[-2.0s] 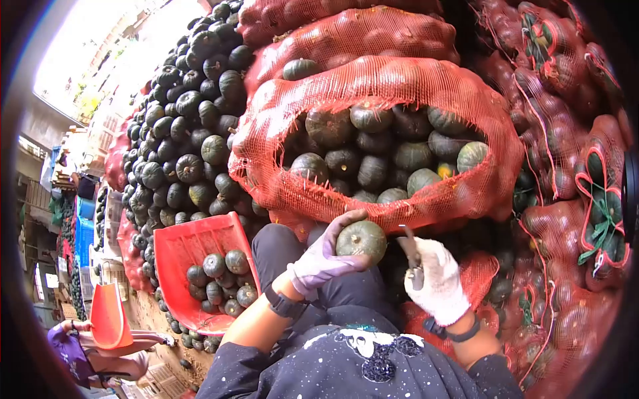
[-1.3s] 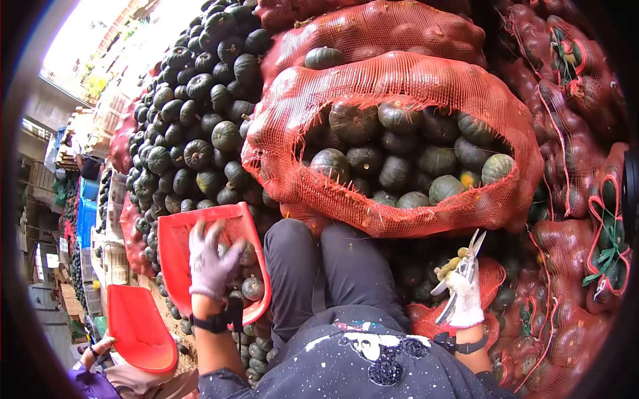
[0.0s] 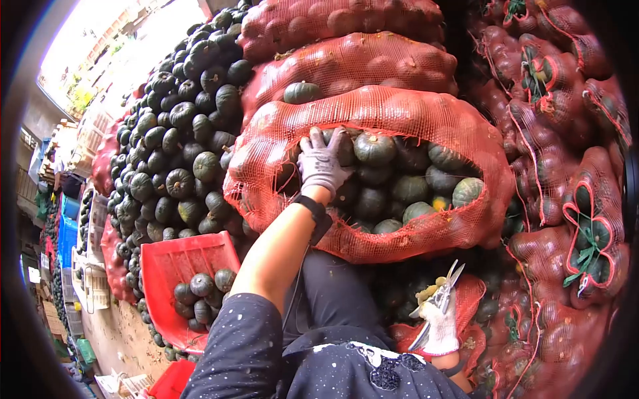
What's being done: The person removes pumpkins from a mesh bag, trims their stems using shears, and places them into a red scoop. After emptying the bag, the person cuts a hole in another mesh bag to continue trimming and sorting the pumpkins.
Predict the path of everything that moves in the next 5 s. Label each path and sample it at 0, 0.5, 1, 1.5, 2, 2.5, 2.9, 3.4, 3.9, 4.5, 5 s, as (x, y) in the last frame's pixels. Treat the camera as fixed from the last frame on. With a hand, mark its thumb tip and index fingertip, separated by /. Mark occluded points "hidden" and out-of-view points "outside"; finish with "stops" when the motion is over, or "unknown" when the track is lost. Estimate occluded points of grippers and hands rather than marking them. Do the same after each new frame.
metal pruning shears: (442, 296) (464, 291) (466, 290) (452, 279) (447, 296) (439, 282) (447, 299) (385, 280) (435, 283) (428, 289) (450, 289)
bunch of cut pumpkin stems: (430, 290) (454, 282) (453, 285) (440, 273) (434, 291) (427, 277) (435, 294) (428, 288) (421, 283) (417, 287) (437, 285)
large dark green pumpkin: (334, 149) (352, 243) hidden hidden hidden hidden hidden hidden hidden hidden hidden
small dark green pumpkin: (341, 192) (341, 192) (341, 192) (341, 192) (282, 221) hidden hidden hidden hidden hidden hidden
dark green pumpkin: (374, 174) (374, 174) (374, 174) (374, 174) (374, 174) (374, 174) (372, 174) (364, 259) (223, 279) hidden hidden
left hand: (350, 170)/(340, 129) (329, 240)/(358, 220) (387, 160)/(366, 139) (230, 224)/(225, 209) (288, 228)/(278, 192) (295, 189)/(294, 166) (370, 168)/(369, 155) (339, 238)/(376, 242) (211, 274)/(219, 258) (354, 224)/(332, 204) (317, 218)/(309, 185)
right hand: (424, 306)/(439, 280) (453, 295)/(467, 272) (453, 298)/(468, 273) (438, 286)/(453, 262) (430, 302)/(444, 280) (424, 290)/(439, 266) (427, 310)/(444, 285) (388, 292)/(393, 269) (416, 299)/(430, 270) (405, 308)/(423, 278) (431, 300)/(447, 274)

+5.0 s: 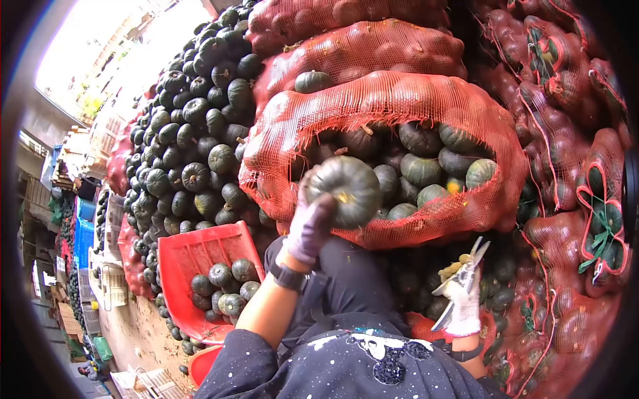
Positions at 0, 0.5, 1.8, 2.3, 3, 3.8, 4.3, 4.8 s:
metal pruning shears: (465, 272) (497, 271) (439, 252) (435, 255) (416, 259) (422, 255) (385, 273) (464, 265)
bunch of cut pumpkin stems: (452, 268) (483, 265) (426, 253) (422, 251) (404, 256) (401, 264) hidden hidden
dark green pumpkin: (386, 182) (381, 178) (228, 267) hidden hidden hidden hidden hidden
ribbed green pumpkin: hidden hidden hidden hidden (278, 201) (257, 261) hidden hidden
left hand: (330, 198)/(322, 168) (399, 193)/(384, 161) (218, 261)/(228, 248) (320, 160)/(319, 136) (260, 206)/(271, 179) (235, 245)/(254, 238) (371, 249)/(378, 238) (343, 159)/(317, 145)
right hand: (447, 284)/(463, 257) (489, 278)/(501, 254) (416, 277)/(430, 241) (411, 274)/(433, 239) (396, 279)/(411, 247) (406, 283)/(411, 247) (390, 278)/(385, 263) (443, 278)/(467, 250)

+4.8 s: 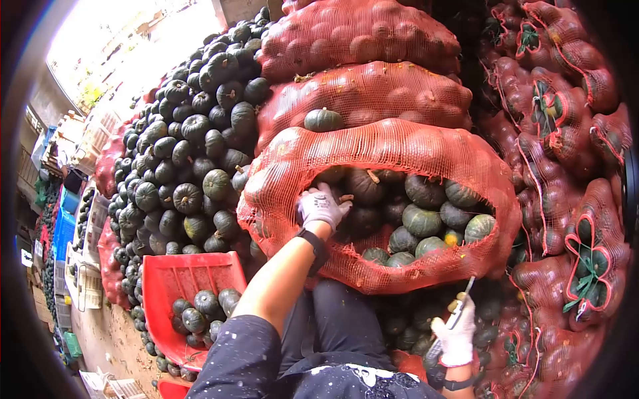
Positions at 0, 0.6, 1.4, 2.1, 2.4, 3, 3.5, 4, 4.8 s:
metal pruning shears: (457, 311) (405, 303) (467, 304) (451, 302) (462, 317) (437, 308) (402, 310) (464, 294) (427, 308)
bunch of cut pumpkin stems: hidden hidden (446, 304) (436, 299) (449, 314) (430, 310) (396, 314) (451, 292) (418, 310)
dark pumpkin with thick stem: (332, 202) (371, 278) (337, 308) hidden hidden hidden hidden hidden hidden
dark green pumpkin: hidden hidden hidden hidden hidden (353, 231) (372, 286) hidden hidden
ribbed gray-green pumpkin: (375, 256) (375, 256) (375, 256) (375, 256) (375, 256) (375, 256) (375, 256) (375, 256) (329, 279)
left hand: (347, 205)/(321, 186) (357, 271)/(357, 245) (298, 285)/(345, 275) (308, 232)/(311, 215) (387, 270)/(368, 245) (339, 220)/(346, 205) (368, 271)/(366, 260) (364, 230)/(368, 216) (285, 267)/(333, 246)
right hand: (437, 323)/(460, 297) (409, 312)/(413, 293) (448, 315)/(467, 281) (435, 313)/(449, 284) (443, 327)/(462, 302) (421, 323)/(436, 298) (391, 331)/(397, 308) (445, 308)/(462, 282) (414, 322)/(424, 296)

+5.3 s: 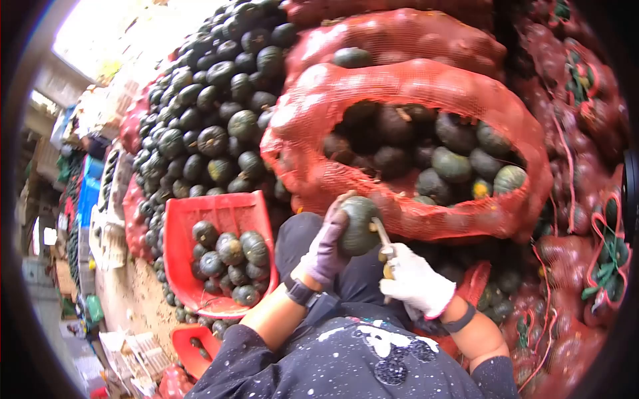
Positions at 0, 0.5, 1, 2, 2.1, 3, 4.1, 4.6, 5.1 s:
metal pruning shears: (386, 249) (494, 265) (465, 275) (461, 263) (455, 264) (440, 255) (431, 256) (425, 256) (425, 255)
bunch of cut pumpkin stems: (386, 264) (475, 265) (450, 273) (444, 262) (440, 264) (424, 255) (413, 259) (408, 257) (409, 255)
large ribbed dark green pumpkin: hidden hidden hidden (327, 160) (298, 170) (259, 212) (238, 234) (237, 224) (220, 230)
left hand: (339, 215)/(355, 193) (232, 196)/(230, 183) (388, 217)/(391, 188) (282, 165)/(337, 130) (244, 173)/(309, 138) (226, 213)/(264, 185) (205, 253)/(238, 218) (212, 228)/(247, 200) (180, 242)/(210, 198)
right hand: (387, 279)/(385, 256) (480, 277)/(491, 249) (445, 287)/(461, 262) (445, 272)/(456, 242) (439, 274)/(454, 248) (423, 267)/(434, 240) (412, 268)/(422, 240) (409, 263)/(419, 236) (407, 264)/(417, 238)

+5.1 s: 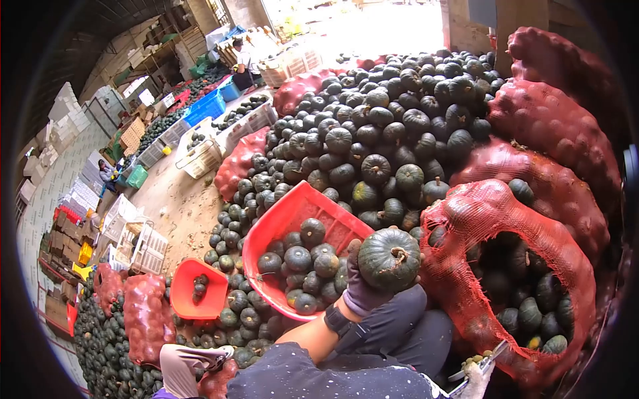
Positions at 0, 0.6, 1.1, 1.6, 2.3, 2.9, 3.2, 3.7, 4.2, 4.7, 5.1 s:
metal pruning shears: (484, 364) (484, 363) hidden hidden (479, 361) (476, 355) (483, 363) (474, 381) (478, 396) outside outside
bunch of cut pumpkin stems: (474, 359) (472, 363) hidden hidden (469, 359) (470, 351) (479, 356) (474, 373) (479, 387) (482, 396) (476, 396)
large ribbed dark green pumpkin: (389, 259) (396, 260) (368, 245) (337, 228) (352, 228) (374, 250) (425, 152) hidden hidden hidden hidden
green pumpkin with yellow patch: hidden hidden hidden hidden hidden hidden hidden hidden (513, 299) (491, 325) (451, 333)
left hand: (347, 241)/(396, 230) (361, 238)/(407, 235) unknown

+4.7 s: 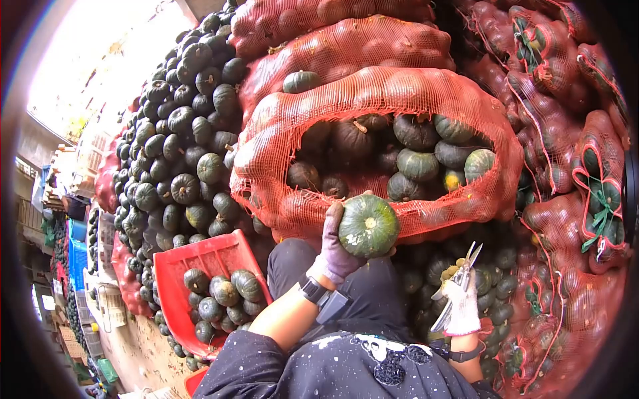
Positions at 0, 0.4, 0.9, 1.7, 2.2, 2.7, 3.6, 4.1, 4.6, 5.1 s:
metal pruning shears: (461, 276) (459, 275) (447, 260) (430, 270) (438, 267) (443, 258) (377, 243) (426, 253) (443, 277) (412, 256)
bunch of cut pumpkin stems: (451, 271) (446, 274) (436, 258) (420, 270) (429, 262) (428, 258) (420, 254) (416, 252) (435, 272) hidden
green pumpkin with yellow patch: (367, 226) (335, 270) hidden hidden hidden hidden hidden hidden hidden hidden
round dark green pumpkin: (304, 177) (304, 177) (304, 177) (311, 200) (217, 266) hidden hidden hidden hidden hidden
small ribbed green pumpkin: hidden hidden hidden hidden hidden hidden (335, 215) (217, 286) hidden hidden
small dark green pumpkin: (334, 188) (334, 188) (334, 188) (334, 188) (334, 188) (334, 188) (334, 188) (334, 188) (345, 181) (364, 217)
left hand: (329, 205)/(370, 194) (307, 254)/(327, 235) (221, 221)/(220, 210) (267, 192)/(315, 170) (207, 263)/(212, 249) (321, 192)/(314, 184) (310, 197)/(330, 189) (232, 262)/(224, 252) (348, 196)/(342, 167) (346, 207)/(352, 189)
right hand: (446, 284)/(459, 262) (447, 284)/(456, 261) (431, 271)/(443, 245) (412, 284)/(424, 260) (416, 283)/(434, 252) (424, 272)/(440, 241) (381, 257)/(383, 229) (404, 274)/(418, 242) (421, 292)/(441, 264) (408, 273)/(418, 247)

